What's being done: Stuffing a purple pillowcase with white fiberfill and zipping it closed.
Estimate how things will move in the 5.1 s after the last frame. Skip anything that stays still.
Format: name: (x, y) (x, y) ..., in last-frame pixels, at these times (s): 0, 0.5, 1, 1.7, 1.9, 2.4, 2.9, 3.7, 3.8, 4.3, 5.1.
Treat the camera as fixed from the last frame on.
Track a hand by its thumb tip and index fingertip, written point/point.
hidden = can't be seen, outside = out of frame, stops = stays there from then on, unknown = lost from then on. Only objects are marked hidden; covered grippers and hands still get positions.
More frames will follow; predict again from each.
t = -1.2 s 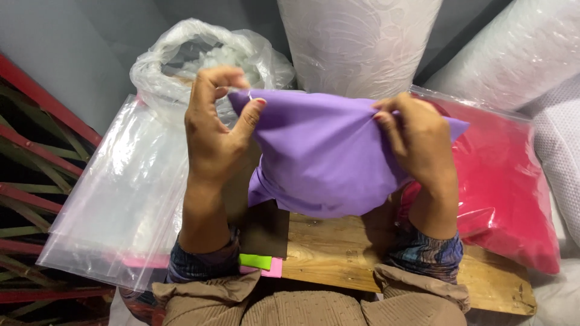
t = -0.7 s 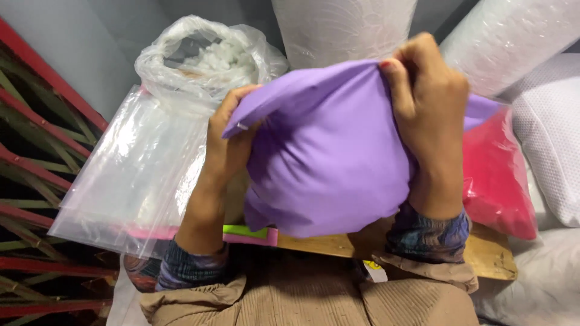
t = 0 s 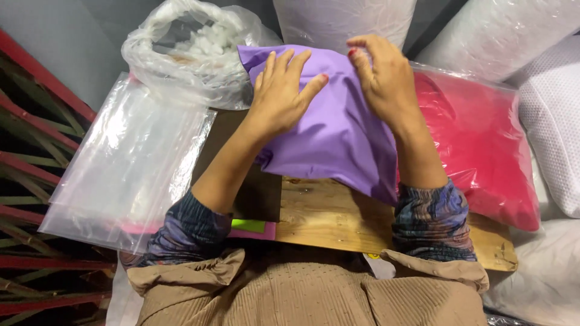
purple pillow: (326, 122) (310, 148) (308, 146) (335, 103) (342, 112) (305, 156) (306, 174) (309, 172) (307, 175) (301, 157) (314, 173)
left hand: (323, 76)/(309, 54) (302, 125)/(303, 106) (299, 138)/(299, 113) (277, 81)/(270, 73) (260, 105)/(253, 96) (252, 111)/(238, 83) (302, 159)/(293, 154) (302, 133)/(292, 134) (303, 134)/(293, 132) (257, 86)/(238, 97) (303, 120)/(319, 61)
right hand: (354, 50)/(349, 46) (306, 132)/(305, 109) (305, 140)/(306, 113) (447, 92)/(448, 78) (419, 79)/(425, 61) (368, 120)/(381, 104) (308, 165)/(311, 164) (318, 142)/(320, 144) (318, 142)/(320, 144) (341, 97)/(343, 90) (335, 131)/(329, 78)

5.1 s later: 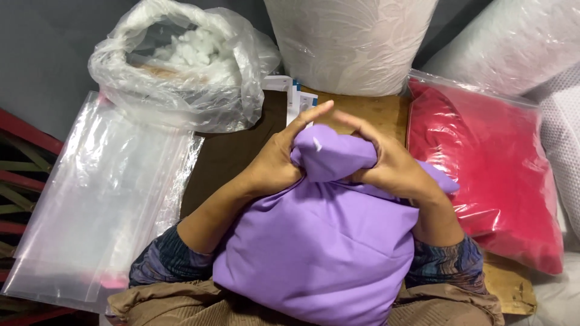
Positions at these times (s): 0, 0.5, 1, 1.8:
purple pillow: (322, 231) (317, 219) (318, 233) (320, 186)
left hand: (307, 163)/(328, 99) (320, 161)/(311, 141) (313, 154)/(303, 166) (298, 173)/(298, 147)
right hand: (346, 178)/(339, 115) (358, 146)/(355, 141) (340, 169)/(343, 157) (411, 172)/(400, 114)

